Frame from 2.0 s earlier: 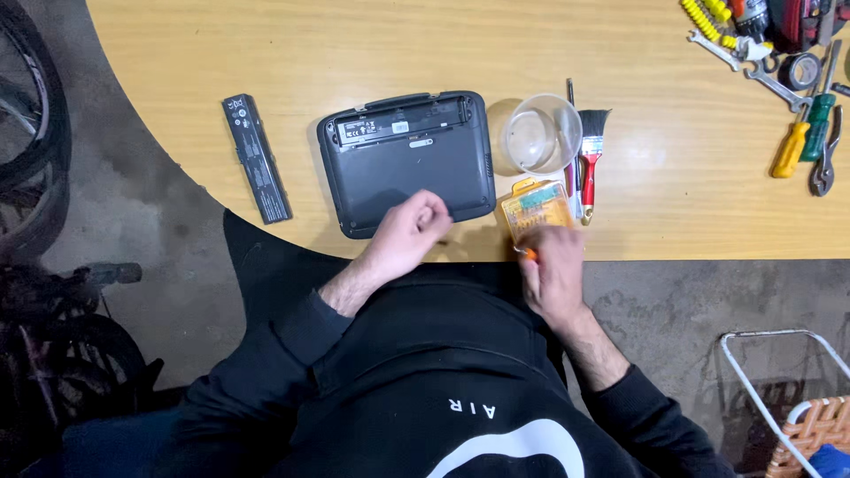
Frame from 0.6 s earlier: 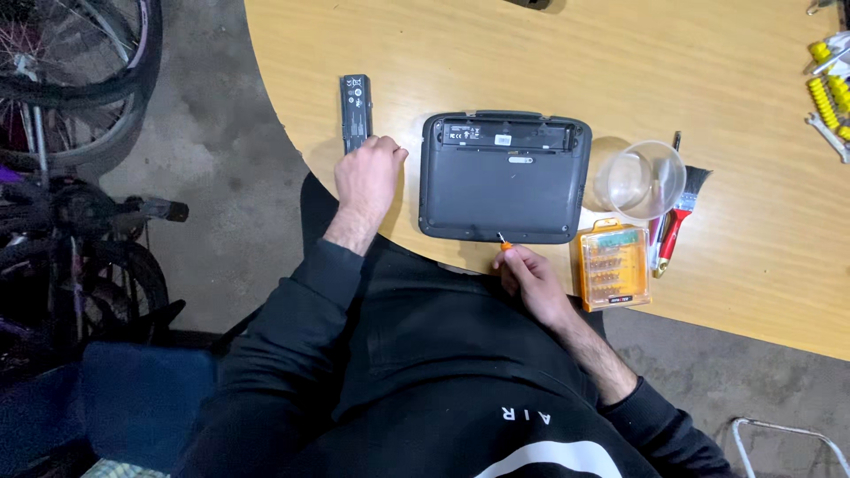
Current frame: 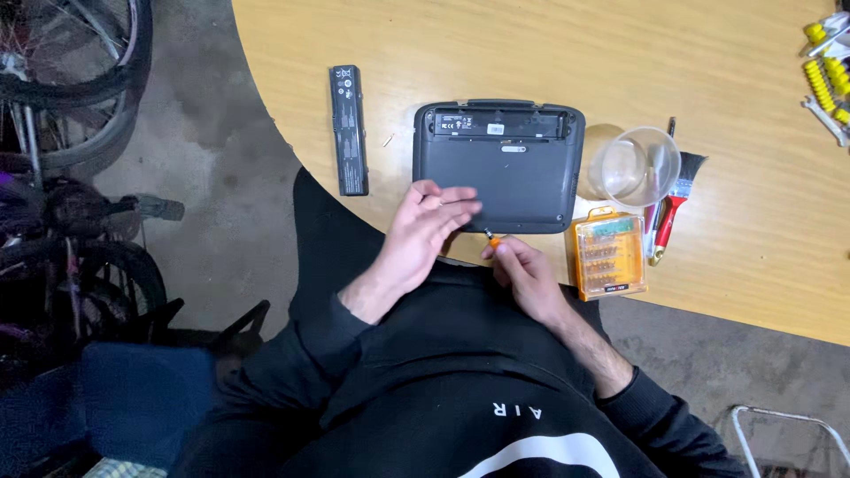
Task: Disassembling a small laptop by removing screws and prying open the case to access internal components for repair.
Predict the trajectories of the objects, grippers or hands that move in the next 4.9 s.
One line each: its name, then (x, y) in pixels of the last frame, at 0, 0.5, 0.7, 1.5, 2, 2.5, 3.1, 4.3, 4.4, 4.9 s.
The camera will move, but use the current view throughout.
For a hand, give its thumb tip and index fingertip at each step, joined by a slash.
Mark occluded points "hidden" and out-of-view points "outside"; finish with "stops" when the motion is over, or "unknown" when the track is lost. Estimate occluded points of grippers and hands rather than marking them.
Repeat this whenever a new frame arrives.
orange-handled screwdriver: (495, 243) (504, 247) (503, 244) (502, 250) (505, 249) (501, 255) (473, 236) (436, 222) (442, 223) (433, 226)
left hand: (445, 215)/(441, 195) (467, 221)/(472, 192) (464, 220)/(484, 213) (474, 226)/(477, 219) (478, 227)/(478, 220) (483, 243)/(482, 211) (420, 230)/(408, 219) stops
right hand: (504, 244)/(484, 255) (507, 252)/(490, 256) (508, 250)/(489, 256) (494, 252)/(489, 255) (495, 253)/(492, 251) (492, 257)/(487, 262) (470, 243)/(471, 233) (434, 224)/(447, 226) (439, 225)/(446, 223) (432, 229)/(439, 225)

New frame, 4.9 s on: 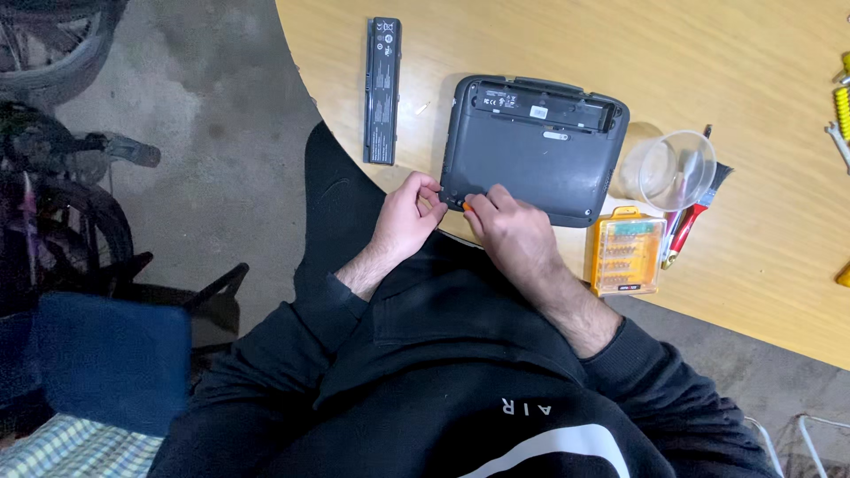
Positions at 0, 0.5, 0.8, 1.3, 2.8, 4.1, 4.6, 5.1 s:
orange-handled screwdriver: (469, 207) (471, 207) (480, 202) (482, 194) (486, 193) (498, 207) (492, 205) (476, 214)
left hand: (442, 208)/(437, 191) (441, 208)/(438, 194) (442, 208)/(439, 193) (443, 209)/(439, 194) (443, 211)/(440, 196) (459, 209)/(460, 207) (448, 216)/(443, 183) (446, 210)/(442, 183)
right hand: (467, 210)/(474, 206) (467, 206)/(476, 205) (470, 207)/(473, 202) (473, 196)/(475, 193) (475, 203)/(474, 198) (483, 207)/(499, 201) (479, 208)/(495, 197) (462, 216)/(472, 210)

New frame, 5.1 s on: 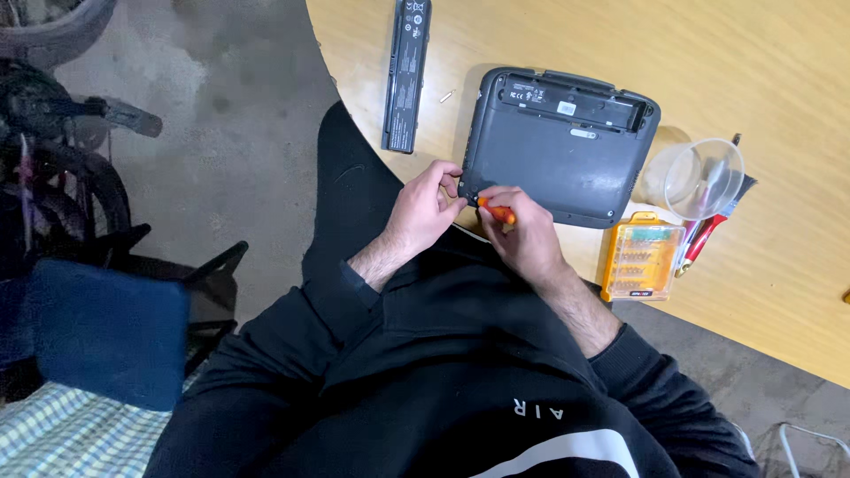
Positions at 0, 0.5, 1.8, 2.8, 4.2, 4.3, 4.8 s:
orange-handled screwdriver: (494, 210) (499, 202) (492, 213) (512, 175) (502, 179) stops
right hand: (479, 211)/(490, 206) (485, 202)/(502, 199) (478, 210)/(484, 211) (499, 174)/(510, 170) (485, 176)/(496, 174) stops

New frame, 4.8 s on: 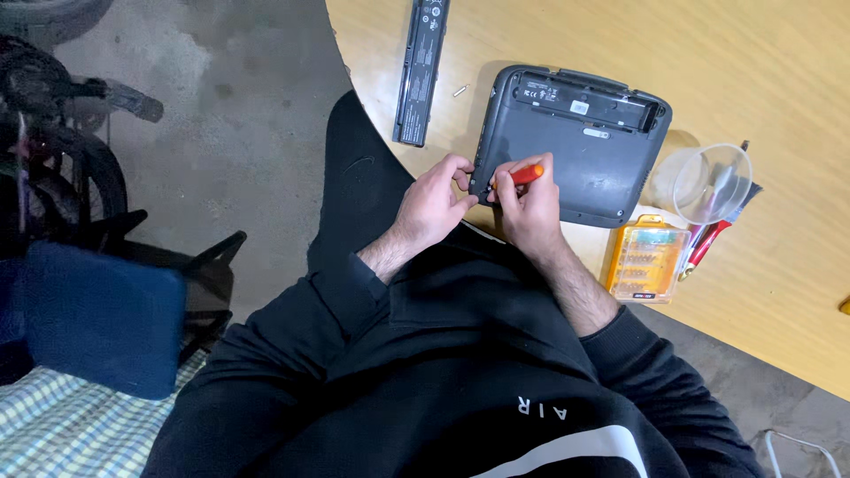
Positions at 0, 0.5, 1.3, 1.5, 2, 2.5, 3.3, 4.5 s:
orange-handled screwdriver: (518, 178) (526, 183) (518, 191) (513, 192) (510, 197) (515, 192) (508, 199) (508, 199)
left hand: (472, 201)/(471, 171) (472, 201)/(470, 171) (472, 200)/(480, 157) stops
right hand: (502, 170)/(512, 173) (515, 176)/(525, 176) (501, 187)/(515, 185) (498, 188)/(512, 185) (492, 193)/(508, 190) (495, 187)/(509, 187) (489, 197)/(502, 197) (491, 195)/(507, 193)

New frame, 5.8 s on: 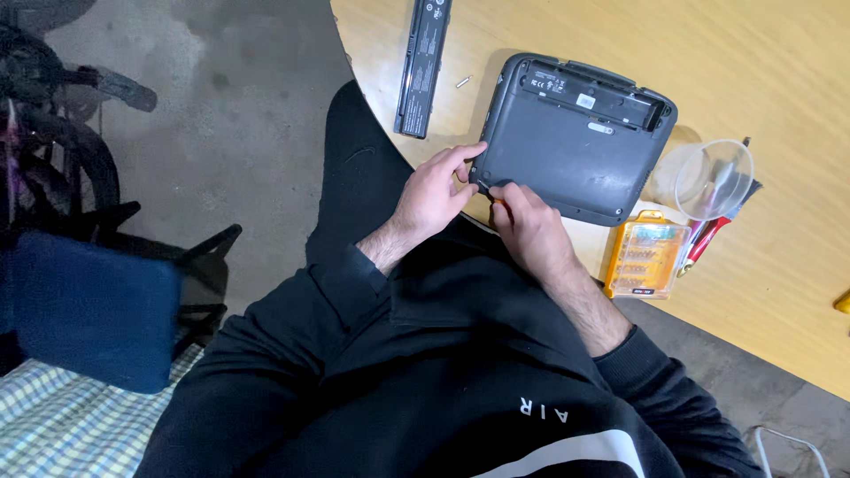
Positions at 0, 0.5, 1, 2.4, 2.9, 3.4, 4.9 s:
orange-handled screwdriver: (497, 200) (492, 190) (488, 188) (494, 199) (506, 208) (521, 205) (569, 230)
left hand: (472, 189)/(483, 147) (472, 189)/(483, 148) (471, 188)/(482, 148) (474, 182)/(482, 177) (479, 182)/(484, 176) (495, 189)/(506, 178) (530, 213)/(535, 208)
right hand: (493, 205)/(493, 196) (497, 185)/(502, 193) (495, 190)/(501, 196) (493, 206)/(501, 205) (500, 211)/(496, 194) (524, 209)/(516, 194) (565, 233)/(552, 226)

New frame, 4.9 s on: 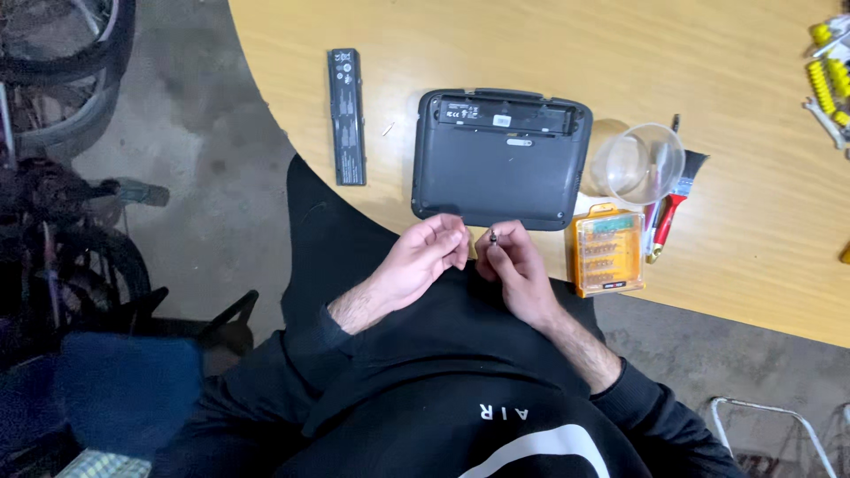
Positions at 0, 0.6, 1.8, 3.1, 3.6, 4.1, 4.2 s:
orange-handled screwdriver: (495, 243) (492, 248) (506, 249) (544, 275) (505, 284) stops
left hand: (459, 235)/(465, 228) (463, 235)/(470, 231) (478, 241)/(481, 236) (515, 248)/(522, 234) (502, 274)/(507, 267) (497, 280)/(503, 279) (498, 280)/(505, 278)
right hand: (492, 246)/(480, 242) (480, 250)/(481, 235) (486, 247)/(485, 243) (546, 250)/(528, 247) (506, 288)/(495, 289) (498, 296)/(496, 290) (498, 295)/(495, 290)

